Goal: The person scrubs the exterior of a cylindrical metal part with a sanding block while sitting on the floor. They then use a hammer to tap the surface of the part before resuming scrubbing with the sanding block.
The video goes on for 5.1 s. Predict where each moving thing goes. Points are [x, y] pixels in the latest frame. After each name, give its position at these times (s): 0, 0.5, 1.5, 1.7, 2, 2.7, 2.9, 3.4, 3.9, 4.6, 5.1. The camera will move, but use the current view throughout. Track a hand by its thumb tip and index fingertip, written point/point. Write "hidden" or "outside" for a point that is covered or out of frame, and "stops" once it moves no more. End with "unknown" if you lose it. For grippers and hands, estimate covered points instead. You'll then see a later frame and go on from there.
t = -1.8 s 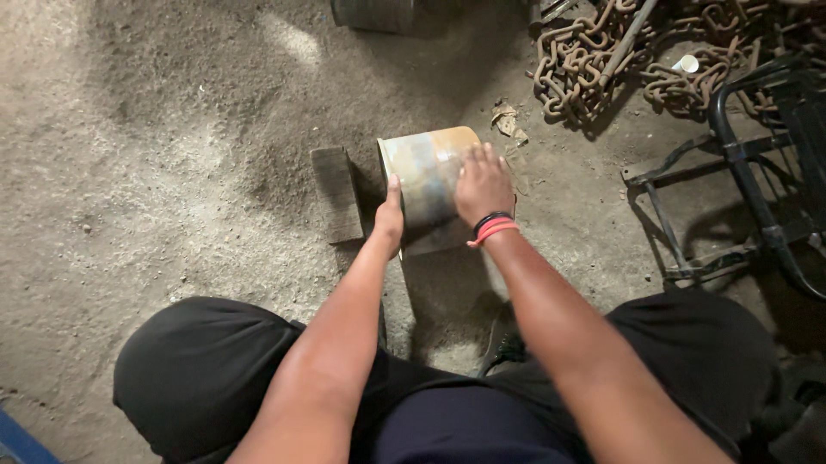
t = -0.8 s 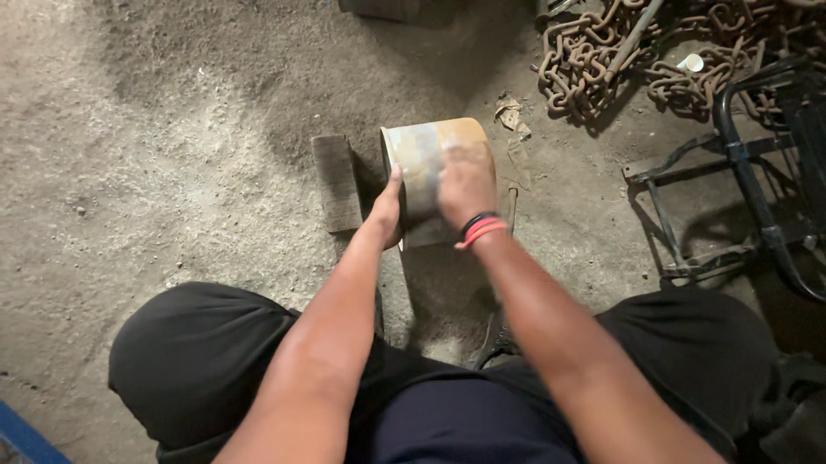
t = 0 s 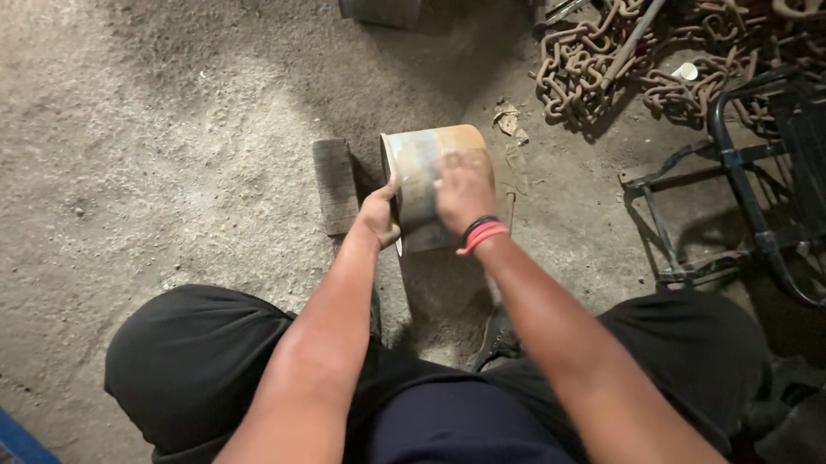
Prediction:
left hand: [395, 172]/[419, 178] [400, 173]/[425, 180] [398, 180]/[425, 184] [399, 181]/[418, 185] [402, 186]/[421, 191] [401, 186]/[411, 198] [401, 184]/[411, 198] [408, 195]/[414, 203] [403, 193]/[407, 200] [408, 204]/[407, 210] [410, 208]/[409, 213]
right hand: [441, 185]/[441, 165] [453, 176]/[455, 160] [463, 162]/[469, 145] [412, 194]/[413, 167] [473, 153]/[479, 136] [440, 180]/[442, 162] [427, 186]/[424, 173] [418, 190]/[418, 173] [421, 193]/[422, 174] [449, 168]/[448, 162] [432, 175]/[431, 165]

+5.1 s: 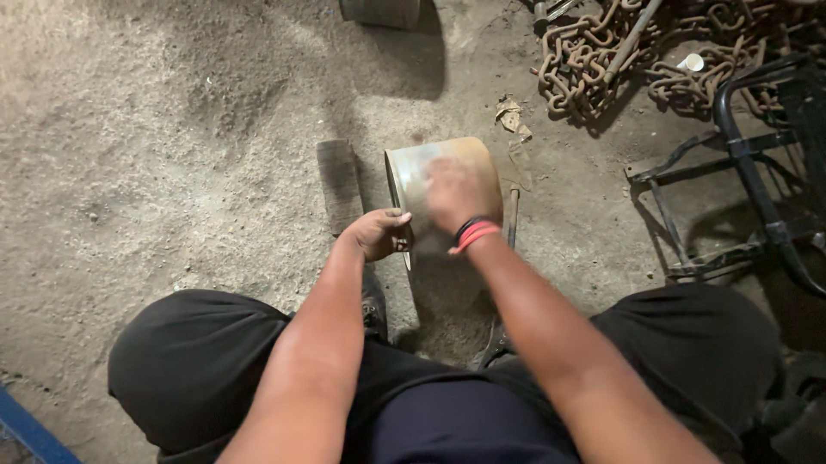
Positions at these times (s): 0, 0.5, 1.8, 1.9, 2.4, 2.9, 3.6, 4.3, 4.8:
rusty cylindrical metal part: [443, 198] [441, 195] [435, 187] [434, 186] stops
left hand: [409, 215]/[409, 219] [404, 203]/[407, 208] [392, 171]/[409, 180] stops
right hand: [431, 182]/[430, 172] [415, 194]/[415, 176] [464, 177]/[473, 151] [447, 185]/[456, 156] [459, 176]/[466, 149] [465, 173]/[472, 149] [428, 192]/[426, 167] [424, 203]/[421, 175] [417, 207]/[413, 183]

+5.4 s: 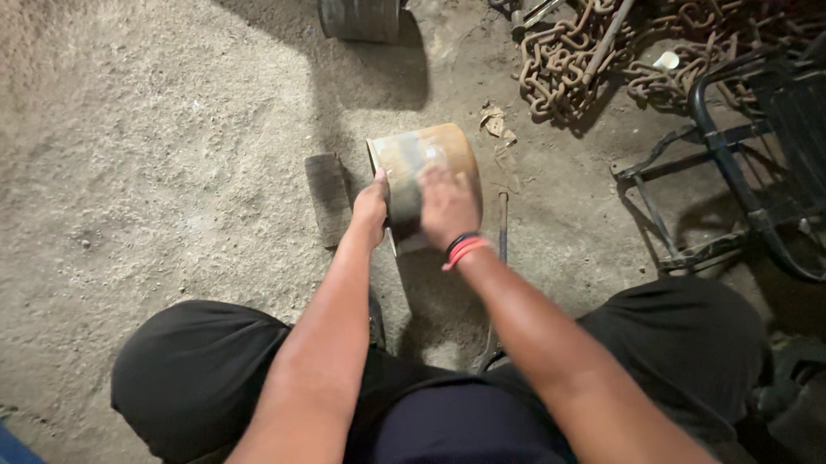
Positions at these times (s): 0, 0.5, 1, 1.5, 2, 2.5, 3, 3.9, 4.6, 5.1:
right hand: [428, 198]/[423, 173] [413, 207]/[405, 182] [400, 217]/[394, 189] [407, 218]/[398, 190] [416, 210]/[409, 185] [438, 198]/[436, 174] [439, 197]/[439, 168] [459, 189]/[454, 169] [441, 192]/[446, 169] [449, 189]/[446, 167]

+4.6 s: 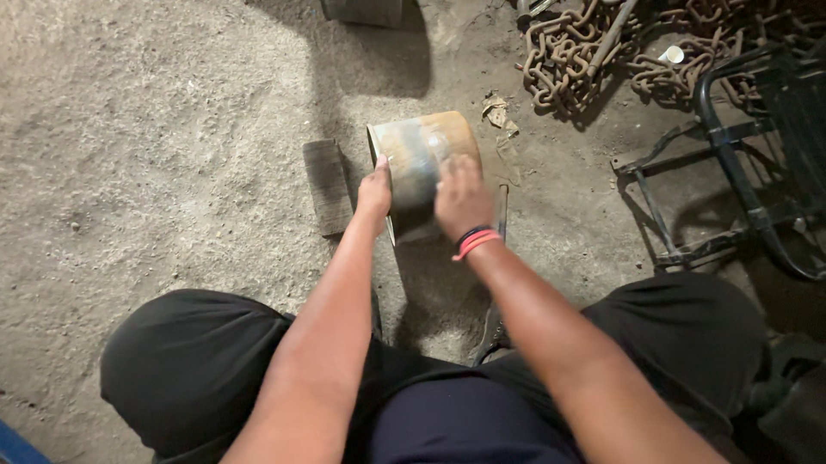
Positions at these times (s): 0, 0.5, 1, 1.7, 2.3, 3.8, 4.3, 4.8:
right hand: [443, 183]/[449, 160] [451, 180]/[449, 158] [458, 178]/[455, 151] [412, 209]/[404, 184] [435, 192]/[429, 170] [413, 208]/[406, 181] [423, 203]/[417, 177] [435, 197]/[431, 172]

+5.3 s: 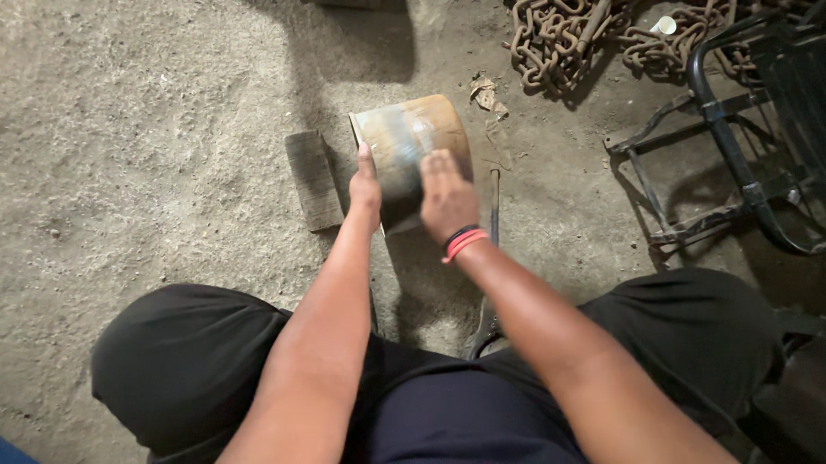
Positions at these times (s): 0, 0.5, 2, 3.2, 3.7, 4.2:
right hand: [436, 184]/[429, 157] [451, 179]/[445, 152] [466, 165]/[462, 140] [451, 176]/[447, 146] [460, 168]/[457, 143] [462, 171]/[458, 145]

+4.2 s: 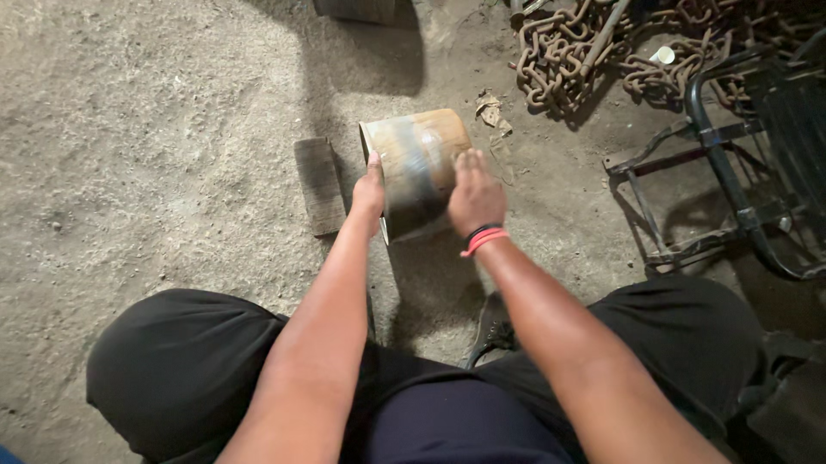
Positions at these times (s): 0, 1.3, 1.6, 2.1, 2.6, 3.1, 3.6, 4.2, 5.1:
right hand: [464, 179]/[460, 153] [420, 205]/[404, 179] [466, 182]/[458, 147] [467, 174]/[460, 142] [469, 175]/[465, 142] [473, 172]/[467, 140] [462, 175]/[456, 143] [469, 173]/[465, 141] [429, 194]/[418, 165]

